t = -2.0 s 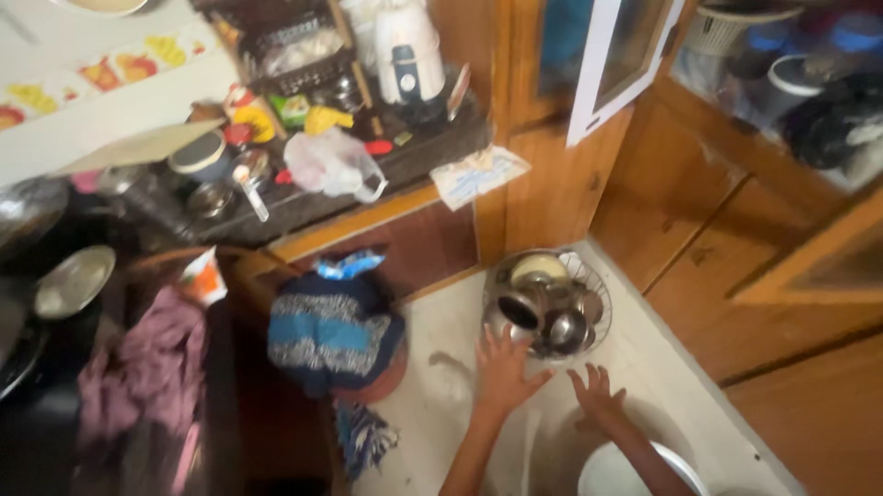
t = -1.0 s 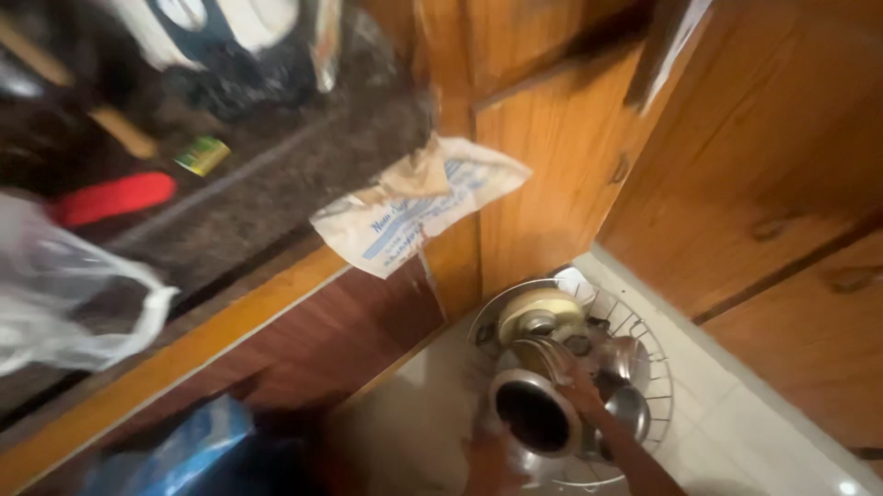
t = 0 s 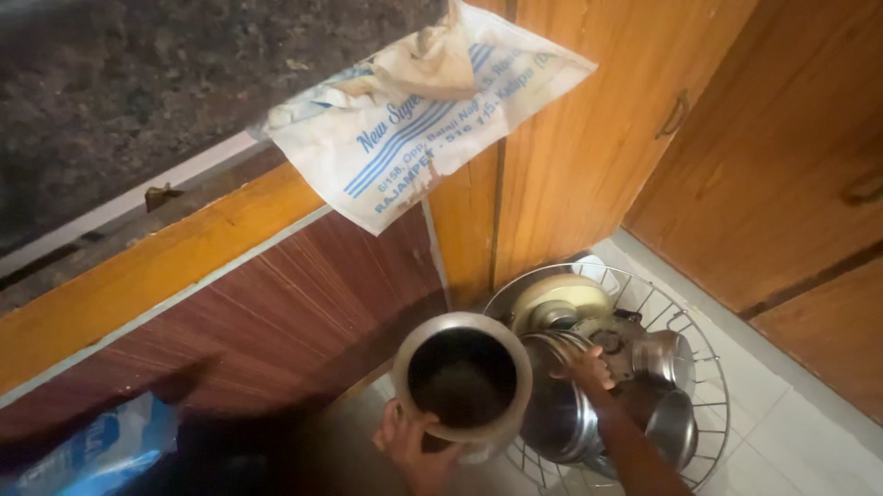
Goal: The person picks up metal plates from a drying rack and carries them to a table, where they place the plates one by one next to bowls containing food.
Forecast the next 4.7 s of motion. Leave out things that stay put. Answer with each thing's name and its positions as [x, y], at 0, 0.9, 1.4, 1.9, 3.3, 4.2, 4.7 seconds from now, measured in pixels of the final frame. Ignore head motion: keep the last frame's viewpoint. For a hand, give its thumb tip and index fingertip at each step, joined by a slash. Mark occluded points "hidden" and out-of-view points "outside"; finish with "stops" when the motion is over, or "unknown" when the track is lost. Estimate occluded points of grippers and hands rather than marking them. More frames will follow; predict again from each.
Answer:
round aluminium pot with flared rim: [462, 383] [532, 314] [567, 263] [632, 244] outside stops
round steel plate: [560, 390] [586, 352] [564, 363] [553, 364] [534, 394] [552, 432] [545, 461]
stack of round steel plates: [550, 397] [569, 403] [554, 368] [547, 368] [526, 397] [542, 441] [536, 486]
left hand: [468, 433]/[434, 417] [509, 348]/[483, 337] [533, 288]/[502, 278] [602, 265]/[575, 244] [509, 389]/[517, 393] [506, 443]/[518, 441] [504, 446]/[523, 435]
right hand: [548, 370]/[596, 352] [555, 365]/[568, 337] [545, 390]/[579, 371] [543, 394]/[572, 375] [529, 421]/[564, 418] [527, 467]/[551, 434] outside

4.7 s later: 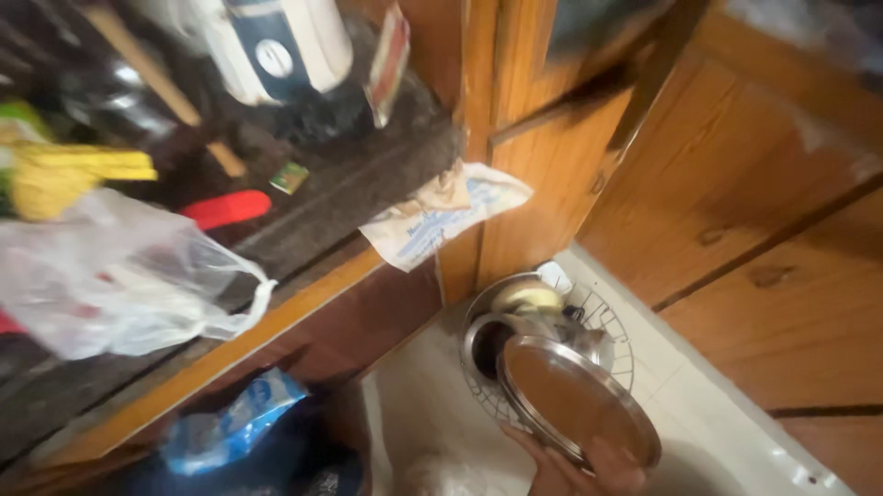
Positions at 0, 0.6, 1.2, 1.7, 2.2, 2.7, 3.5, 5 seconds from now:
round steel plate: [577, 405] [517, 375] [440, 323] [248, 404] [183, 479] [225, 419] [302, 362] [404, 443]
stack of round steel plates: [571, 412] [475, 433] [355, 375] [161, 492] outside outside [179, 347] [179, 347]
left hand: [545, 392]/[559, 390] [503, 349]/[528, 343] [437, 312]/[462, 297] [259, 405]/[261, 374] outside outside/[217, 479] [337, 436]/[266, 447] outside/[305, 495]
right hand: [562, 449]/[563, 442] [493, 468]/[512, 460] [408, 417]/[423, 400] [265, 484]/[266, 456] outside/[252, 486] [276, 483]/[287, 445] [371, 368]/[362, 361] [483, 388]/[478, 392]

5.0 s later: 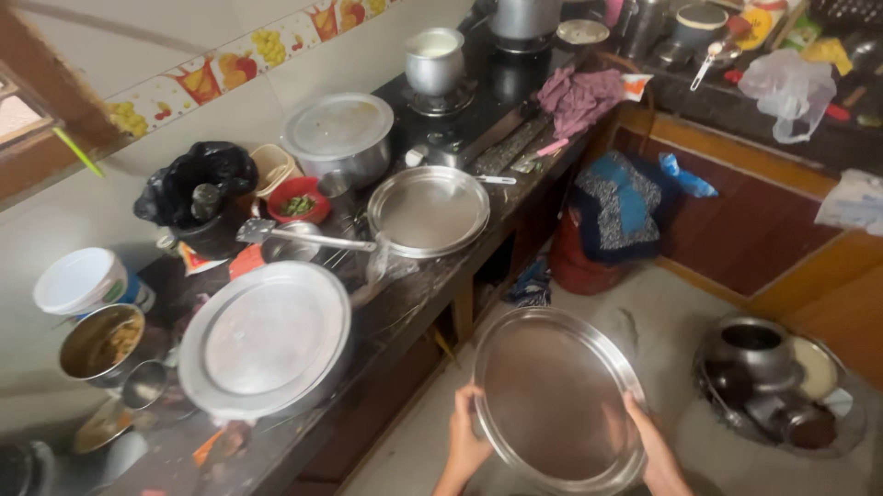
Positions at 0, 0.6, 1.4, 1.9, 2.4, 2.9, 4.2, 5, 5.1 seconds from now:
round steel plate: [557, 400] [530, 475] outside outside outside outside outside outside outside
left hand: [505, 425]/[482, 394] [435, 429]/[447, 419] outside outside outside outside outside unknown
right hand: [635, 390]/[620, 395] outside/[611, 495] outside outside outside outside outside outside outside

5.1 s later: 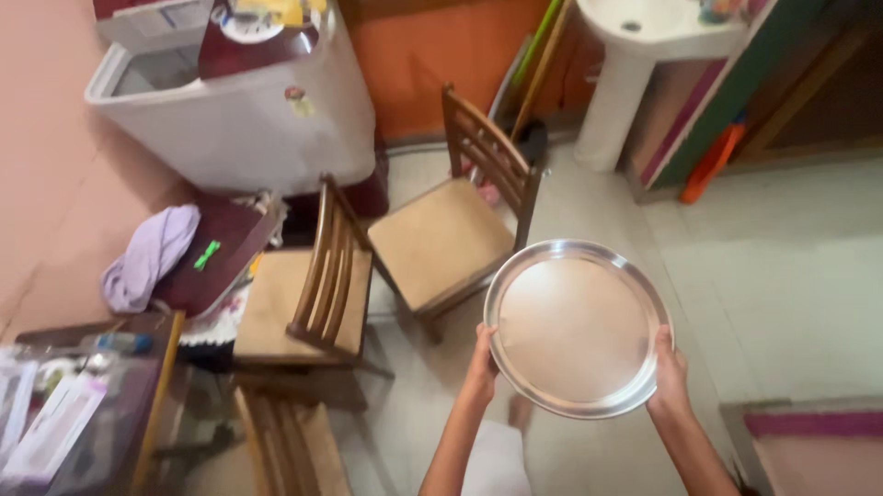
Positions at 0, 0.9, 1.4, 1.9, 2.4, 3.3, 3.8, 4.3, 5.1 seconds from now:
round steel plate: [578, 328] outside outside outside outside outside outside outside outside
left hand: [489, 330]/[496, 322] outside/[423, 472] outside outside outside outside outside outside outside
right hand: [665, 330]/[644, 331] outside outside outside outside outside outside outside outside

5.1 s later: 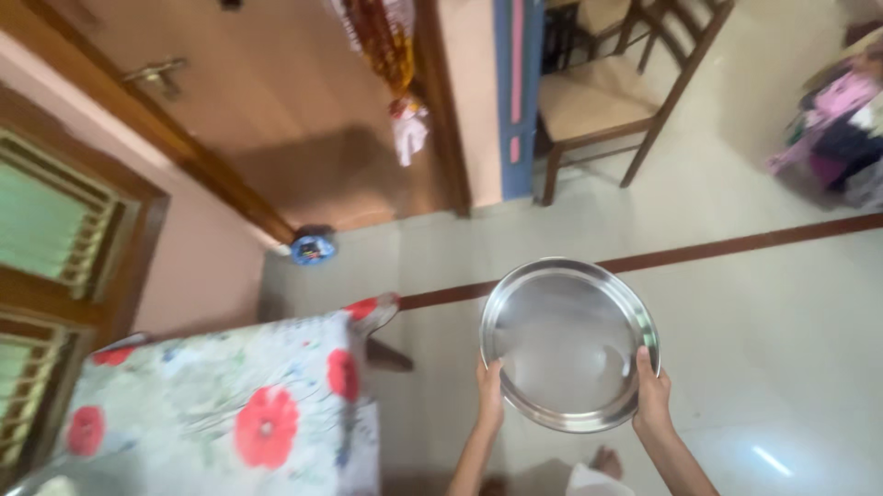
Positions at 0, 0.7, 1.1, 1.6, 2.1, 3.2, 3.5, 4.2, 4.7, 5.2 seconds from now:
round steel plate: [570, 344] [450, 448] [376, 484] [299, 459] [257, 434] [215, 402] [208, 402] [208, 402] hidden hidden
left hand: [497, 362]/[491, 342] [395, 448]/[398, 454] [345, 486]/[346, 483] [317, 478]/[338, 450] [274, 463]/[314, 425] [222, 440]/[254, 402] [250, 419]/[254, 414] [546, 379]/[535, 326] [631, 328]/[625, 267] [694, 237]/[690, 181]
right hand: [645, 350]/[634, 352] [519, 405]/[520, 411] [432, 430]/[452, 431] [364, 421]/[401, 401] [370, 402]/[390, 390] [386, 376]/[381, 379] [407, 364]/[398, 367] [564, 378]/[585, 332] [640, 330]/[673, 288] [707, 232]/[746, 197]

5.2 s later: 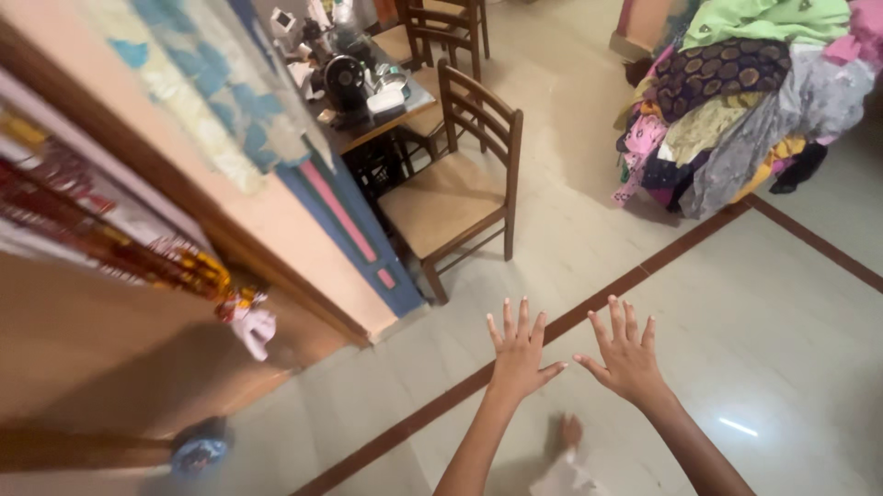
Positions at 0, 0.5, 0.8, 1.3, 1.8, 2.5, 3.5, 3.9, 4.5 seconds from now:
left hand: [567, 367]/[541, 311] [581, 245]/[562, 201] [582, 178]/[564, 141] [581, 102]/[569, 68] [577, 39]/[563, 15] outside outside outside outside
right hand: [576, 357]/[595, 311] [585, 240]/[601, 203] [588, 178]/[603, 146] [594, 93]/[606, 68] [603, 37]/[611, 20] outside outside outside outside

